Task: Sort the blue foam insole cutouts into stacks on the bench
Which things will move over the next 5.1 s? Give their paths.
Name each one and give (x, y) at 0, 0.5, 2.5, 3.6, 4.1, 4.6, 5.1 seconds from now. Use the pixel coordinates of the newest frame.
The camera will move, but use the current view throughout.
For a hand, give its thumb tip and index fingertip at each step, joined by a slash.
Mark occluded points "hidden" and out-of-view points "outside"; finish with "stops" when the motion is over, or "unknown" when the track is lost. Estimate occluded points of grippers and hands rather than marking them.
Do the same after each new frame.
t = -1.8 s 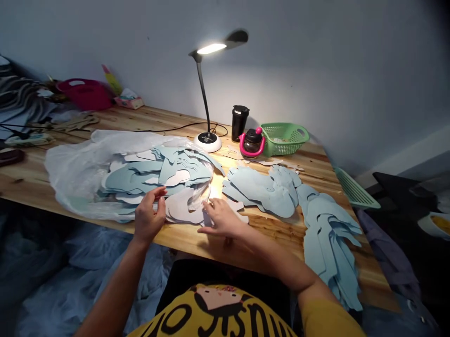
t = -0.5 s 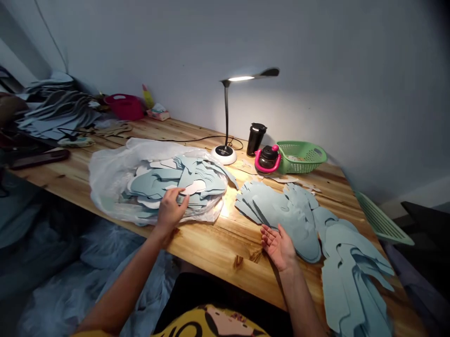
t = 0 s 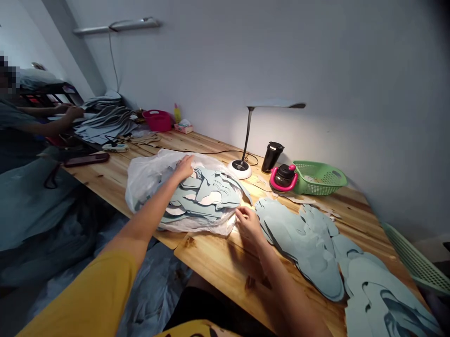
stack of long blue foam cutouts: (207, 185) (207, 184) (229, 231) (340, 269) (406, 323) (398, 329) (398, 329)
left hand: (191, 165)/(193, 164) (192, 170)/(194, 168) (209, 231)/(206, 219) (233, 236)/(231, 233) (236, 241)/(233, 236) (211, 214)/(209, 204) (215, 196)/(214, 194)
right hand: (235, 210)/(234, 211) (217, 197)/(222, 190) (257, 255)/(260, 247) (382, 296)/(360, 282) (423, 285)/(383, 281) (320, 246)/(303, 242) (229, 217)/(222, 217)

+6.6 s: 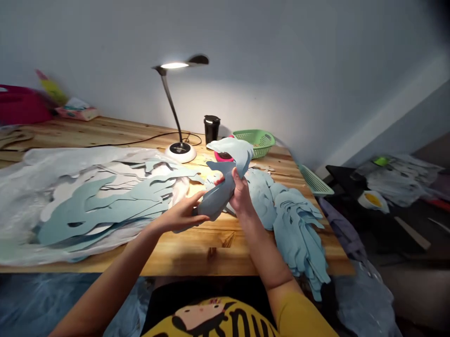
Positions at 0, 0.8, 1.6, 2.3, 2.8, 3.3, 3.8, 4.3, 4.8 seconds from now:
stack of curved blue foam cutouts: (225, 178) (244, 206) (251, 206) (260, 203) (245, 206) stops
thick stack of blue and white foam cutouts: (116, 201) (116, 201) (116, 201) (116, 201) (116, 201) (116, 201) (138, 203) (134, 209) (149, 193)
left hand: (211, 219)/(215, 197) (229, 197)/(225, 199) (250, 210)/(248, 205) (240, 234)/(253, 213) (207, 202)/(207, 186) (148, 198)/(150, 184) (113, 230)/(117, 199) (85, 232)/(103, 208) (113, 198)/(139, 194)
right hand: (235, 166)/(225, 175) (236, 210)/(237, 197) (235, 230)/(239, 216) (278, 208)/(267, 205) (243, 225)/(241, 223) (184, 200)/(179, 191) (175, 183)/(180, 179) (176, 183)/(182, 176) (156, 190)/(145, 176)

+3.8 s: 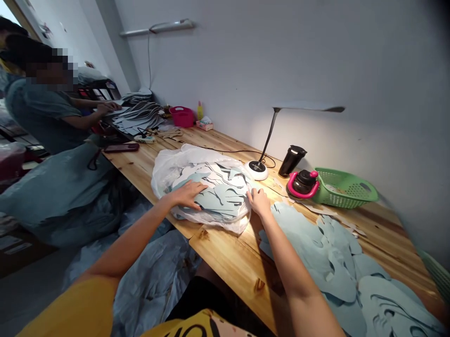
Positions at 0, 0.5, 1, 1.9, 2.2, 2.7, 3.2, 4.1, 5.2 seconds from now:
thick stack of blue and white foam cutouts: (214, 197) (211, 200) (232, 195) (258, 228) (259, 228) (260, 233) (262, 238) (284, 238) (300, 255)
left hand: (200, 209)/(209, 189) (189, 202)/(201, 191) (221, 191)/(234, 195) (273, 227)/(265, 213) (269, 215)/(263, 203) (281, 227)/(276, 215) (261, 210)/(257, 209) (291, 239)/(276, 234) (290, 269)/(301, 250)
right hand: (247, 194)/(250, 193) (247, 194)/(253, 190) (249, 198)/(241, 182) (274, 222)/(260, 214) (278, 223)/(266, 214) (270, 230)/(266, 219) (291, 229)/(273, 222) (276, 246)/(293, 240) (347, 303)/(354, 287)

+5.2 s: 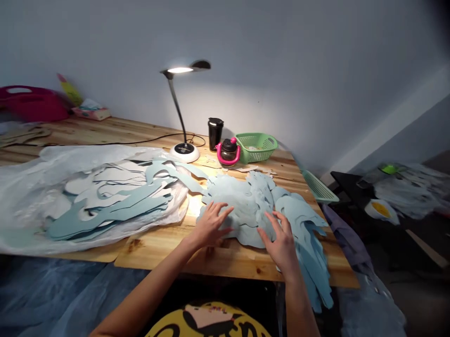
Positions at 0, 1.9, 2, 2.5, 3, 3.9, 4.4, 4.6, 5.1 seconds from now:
large loose bundle of foam cutouts: (112, 204) hidden (36, 139) outside (134, 232) (125, 228) hidden hidden hidden
bunch of blue foam cutouts: hidden hidden hidden hidden hidden (114, 236) (133, 220) (138, 219) (135, 211)
right hand: (263, 227)/(266, 213) (197, 230)/(188, 226) (196, 230)/(187, 226) (197, 228)/(189, 223) (190, 206)/(187, 207) (121, 258)/(120, 248) (112, 233)/(129, 222) (127, 230)/(135, 222) (135, 235)/(137, 228)

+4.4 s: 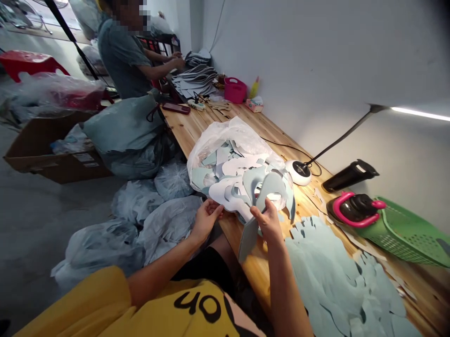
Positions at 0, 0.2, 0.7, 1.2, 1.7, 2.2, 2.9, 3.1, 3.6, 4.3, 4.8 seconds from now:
bunch of blue foam cutouts: (259, 206) (258, 206) (252, 194) (271, 199) (245, 198) (252, 191) (251, 198) (252, 199) (255, 215) (254, 199) (255, 201)
bunch of white-backed foam cutouts: (229, 197) (227, 194) (226, 195) (226, 207) (213, 221) (216, 218) (216, 216) (217, 218) (219, 212) (214, 217) (215, 215)
left hand: (225, 205)/(220, 205) (230, 203)/(224, 202) (231, 207)/(223, 204) (225, 211)/(225, 206) (212, 202)/(209, 208) (220, 202)/(218, 199) (220, 201)/(218, 199) (222, 199)/(221, 197) (221, 198)/(221, 200) (217, 200)/(212, 200) (219, 198)/(216, 198)
right hand: (246, 204)/(252, 203) (248, 207)/(253, 205) (241, 210)/(245, 207) (261, 195)/(266, 202) (235, 206)/(239, 198) (240, 202)/(248, 198) (241, 199)/(249, 195) (243, 201)/(252, 202) (243, 205)/(246, 204) (239, 199)/(250, 193) (240, 197)/(251, 203)

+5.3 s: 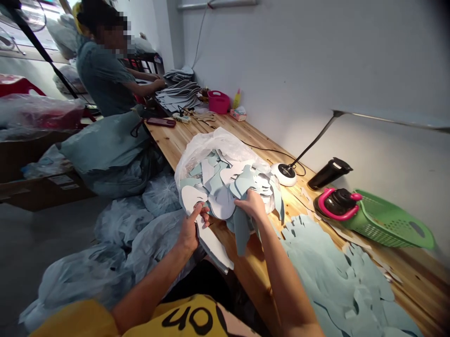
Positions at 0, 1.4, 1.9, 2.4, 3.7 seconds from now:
bunch of blue foam cutouts: (246, 201) hidden outside outside outside
bunch of white-backed foam cutouts: (204, 227) hidden hidden (244, 235) (341, 322)

